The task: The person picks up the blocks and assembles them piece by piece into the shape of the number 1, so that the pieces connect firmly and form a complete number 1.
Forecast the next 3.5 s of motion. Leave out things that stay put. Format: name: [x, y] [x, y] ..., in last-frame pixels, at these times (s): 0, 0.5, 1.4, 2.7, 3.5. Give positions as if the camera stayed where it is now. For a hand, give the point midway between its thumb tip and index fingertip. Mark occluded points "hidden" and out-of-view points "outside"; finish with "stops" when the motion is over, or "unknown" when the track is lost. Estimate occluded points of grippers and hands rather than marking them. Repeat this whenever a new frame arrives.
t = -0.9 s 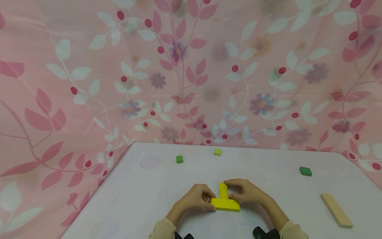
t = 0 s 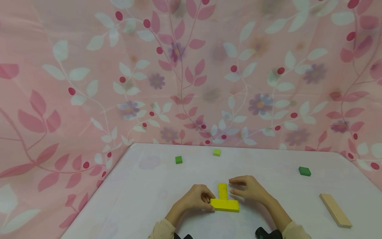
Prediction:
right hand: [228, 188] [234, 191] [251, 195] [271, 198] [287, 193]

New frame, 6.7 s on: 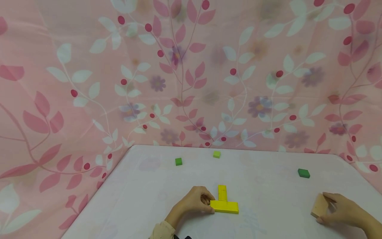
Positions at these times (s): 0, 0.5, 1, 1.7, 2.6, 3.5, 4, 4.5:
long natural wood block: [320, 206] [318, 203] [317, 200] [315, 196] [309, 192] [297, 187] [289, 185] [283, 182]

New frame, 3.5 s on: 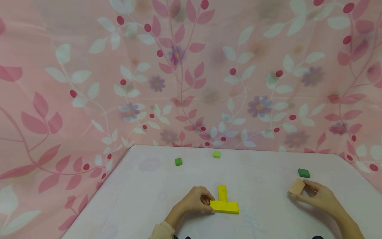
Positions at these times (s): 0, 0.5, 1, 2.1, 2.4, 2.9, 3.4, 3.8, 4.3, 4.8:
long natural wood block: [297, 187] [289, 185] [283, 183] [269, 178] [265, 176] [258, 175] [252, 173] [248, 172] [246, 172] [243, 171]
right hand: [301, 189] [293, 186] [286, 184] [272, 180] [268, 179] [260, 177] [253, 176] [249, 175] [247, 174] [244, 173]

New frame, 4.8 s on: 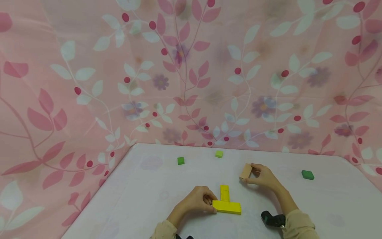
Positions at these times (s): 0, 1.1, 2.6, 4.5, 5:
long natural wood block: [246, 171] [239, 170] [231, 170] [224, 174] [224, 175]
right hand: [247, 174] [240, 172] [231, 172] [223, 174] [223, 175]

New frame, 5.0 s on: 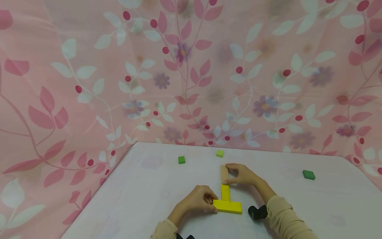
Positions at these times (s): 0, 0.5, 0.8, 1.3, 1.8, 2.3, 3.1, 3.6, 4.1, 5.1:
right hand: [224, 174] [224, 174] [224, 174] [224, 175] [226, 175] [229, 177] [236, 184] [241, 187] [250, 187] [272, 189]

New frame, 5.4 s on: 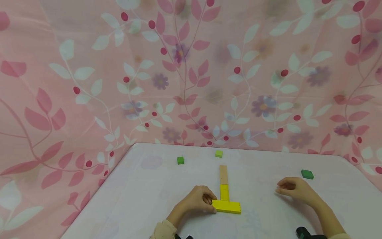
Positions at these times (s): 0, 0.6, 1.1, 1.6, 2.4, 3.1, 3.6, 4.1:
dark green block: [307, 174] [307, 174] [307, 174] [307, 174] [305, 173] [303, 171] [292, 169] [285, 167]
right hand: [277, 190] [287, 188] [297, 180] [307, 174] [306, 173] [304, 171] [294, 170] [285, 168]

